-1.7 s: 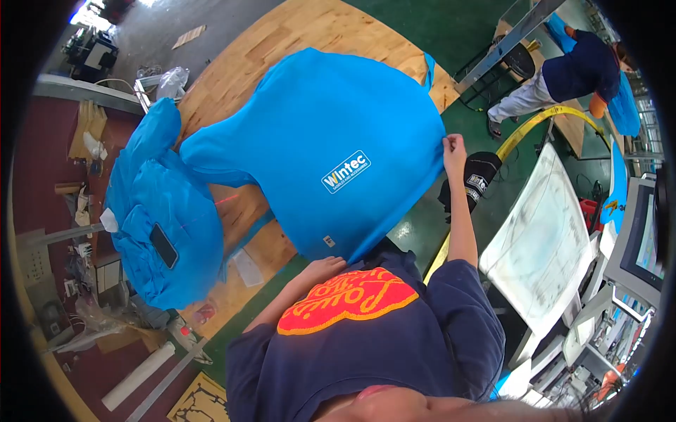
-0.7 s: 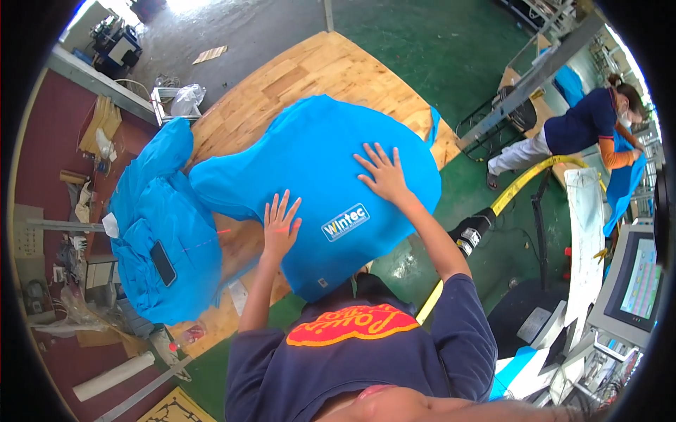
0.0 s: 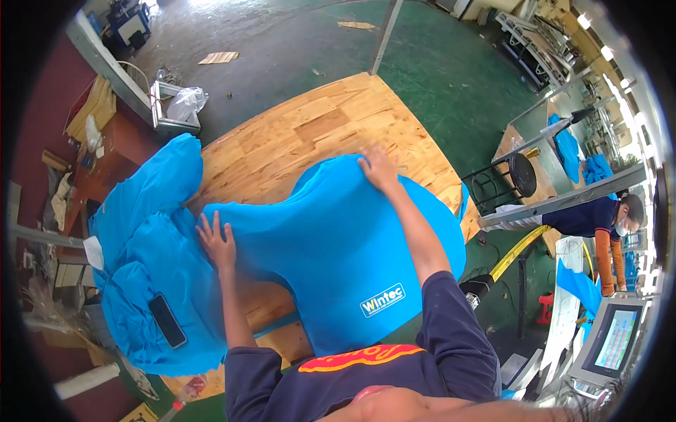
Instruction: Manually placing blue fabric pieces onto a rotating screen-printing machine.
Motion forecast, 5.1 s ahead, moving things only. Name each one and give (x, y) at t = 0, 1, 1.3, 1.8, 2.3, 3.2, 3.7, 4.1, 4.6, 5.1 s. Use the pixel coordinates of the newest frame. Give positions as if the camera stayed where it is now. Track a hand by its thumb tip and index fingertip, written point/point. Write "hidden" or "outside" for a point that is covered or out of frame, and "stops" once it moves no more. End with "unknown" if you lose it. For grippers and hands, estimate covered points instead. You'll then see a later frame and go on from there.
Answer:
blue Wintec fabric piece: (522, 419) (522, 419) (522, 419) (522, 419) outside hidden (394, 358) (382, 320) (371, 315) (339, 324)
left hand: (226, 225)/(217, 213) (322, 356)/(338, 348) (313, 350)/(313, 344) (491, 378)/(471, 384) (497, 392)/(490, 388) (470, 421)/outside (383, 381)/(427, 387) (339, 402)/(401, 408) outside outside
right hand: (358, 164)/(360, 149) (433, 313)/(446, 301) (443, 373)/(459, 364) outside (430, 421)/outside outside outside/(408, 411) (408, 408)/(409, 386) (457, 362)/(458, 352) (537, 319)/(534, 312)

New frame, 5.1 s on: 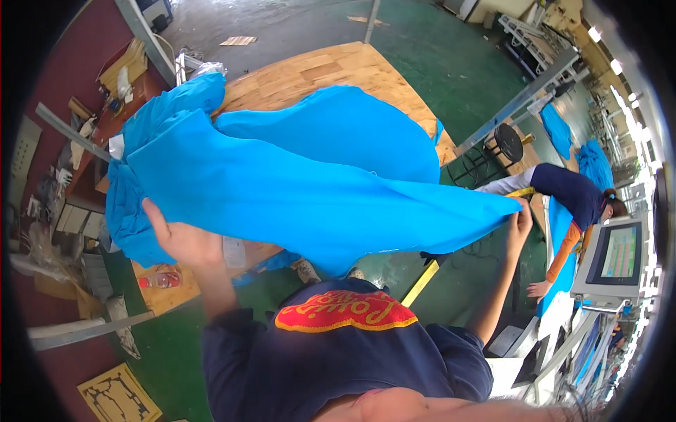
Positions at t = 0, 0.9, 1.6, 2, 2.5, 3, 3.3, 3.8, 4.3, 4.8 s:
blue Wintec fabric piece: (317, 206) (333, 165) (326, 160) (324, 163) (334, 159) (334, 162) (331, 166) (338, 165) (342, 166) (347, 156)
left hand: (147, 205)/(160, 166) (219, 146)/(229, 137) (207, 126)/(206, 132) (208, 125)/(205, 131) (218, 126)/(212, 117) (316, 229)/(307, 228) (312, 237)/(304, 240) (317, 243)/(302, 233) (310, 255)/(292, 243) (292, 216)/(283, 203)
right hand: (515, 205)/(510, 201) (373, 108)/(376, 102) (348, 94)/(348, 87) (346, 92)/(343, 91) (353, 97)/(351, 93) (439, 176)/(443, 172) (445, 179)/(449, 181) (443, 183)/(444, 184) (448, 182)/(449, 183) (413, 146)/(417, 136)

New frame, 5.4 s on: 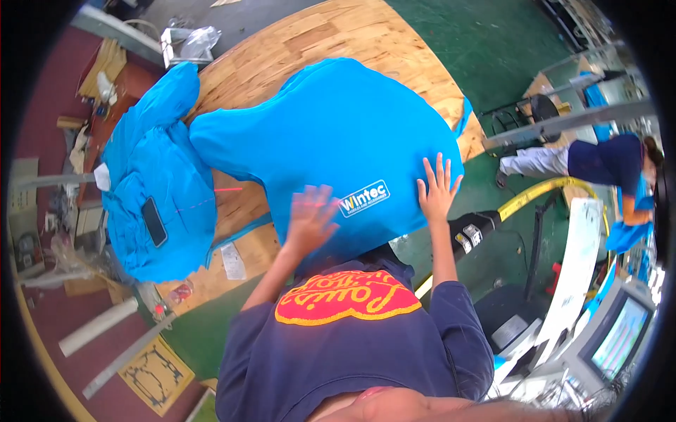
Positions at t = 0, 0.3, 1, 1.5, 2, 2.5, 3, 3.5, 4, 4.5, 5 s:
left hand: (335, 225)/(337, 202) (336, 260)/(343, 253) (374, 241)/(381, 229) (381, 238)/(395, 229) (402, 200)/(403, 198) (407, 187)/(407, 184) (417, 217)/(425, 219) (321, 267)/(329, 257) (316, 274)/(319, 269) (366, 267)/(367, 262) (496, 342)/(480, 344)
right hand: (424, 178)/(434, 159) (399, 229)/(418, 217) (391, 312)/(393, 305) (417, 347)/(420, 341) (409, 341)/(411, 335) (405, 339)/(407, 333) (400, 339)/(405, 334) (402, 334)/(405, 328) (443, 367)/(445, 362) (414, 382)/(422, 388) (413, 376)/(420, 384)

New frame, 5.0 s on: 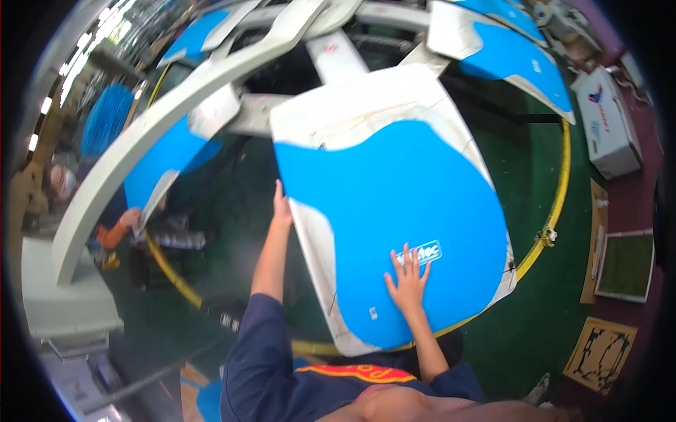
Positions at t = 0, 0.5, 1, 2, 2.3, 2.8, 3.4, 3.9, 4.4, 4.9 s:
blue Wintec fabric piece: (412, 224) (422, 221) (416, 294) outside outside outside outside outside outside outside
left hand: (277, 181)/(304, 183) (326, 204)/(331, 209) (331, 393)/(344, 372) outside outside outside outside outside outside outside
right hand: (388, 274)/(395, 252) (399, 259)/(404, 242) (484, 246)/(482, 233) outside outside outside outside (216, 381)/(210, 378) (211, 370)/(212, 365) (210, 368)/(209, 363)

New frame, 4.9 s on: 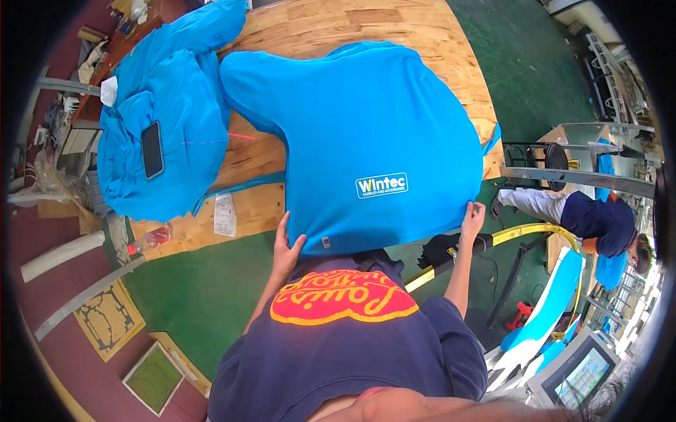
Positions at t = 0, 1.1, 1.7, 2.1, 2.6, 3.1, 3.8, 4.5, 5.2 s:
blue Wintec fabric piece: (364, 139) (374, 142) (386, 137) stops
left hand: (306, 237)/(288, 212) (378, 50)/(382, 36) (379, 223)/(404, 214) (332, 257)/(344, 251) (275, 250)/(275, 242) (368, 217)/(372, 217) (401, 181)/(401, 176) (427, 295)/(433, 294) (463, 368)/(456, 364)
right hand: (472, 202)/(475, 205) (466, 197)/(465, 202) (437, 213)/(456, 206) (387, 228)/(384, 225) (392, 230)/(392, 231) (399, 340)/(400, 335) (382, 364)/(382, 359) (378, 367)/(386, 372) (377, 359)/(384, 366)

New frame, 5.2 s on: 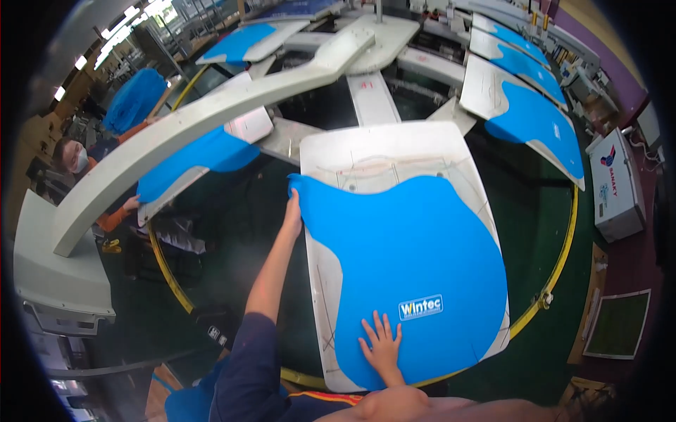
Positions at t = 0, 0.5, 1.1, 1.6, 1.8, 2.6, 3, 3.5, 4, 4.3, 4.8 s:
blue Wintec fabric piece: (414, 269) (410, 330) (298, 417) hidden hidden outside outside outside outside outside outside
left hand: (295, 188)/(308, 188) (354, 407)/(395, 402) outside outside unknown
right hand: (363, 340)/(366, 322) (297, 370)/(302, 363) (455, 318)/(461, 301) outside unknown

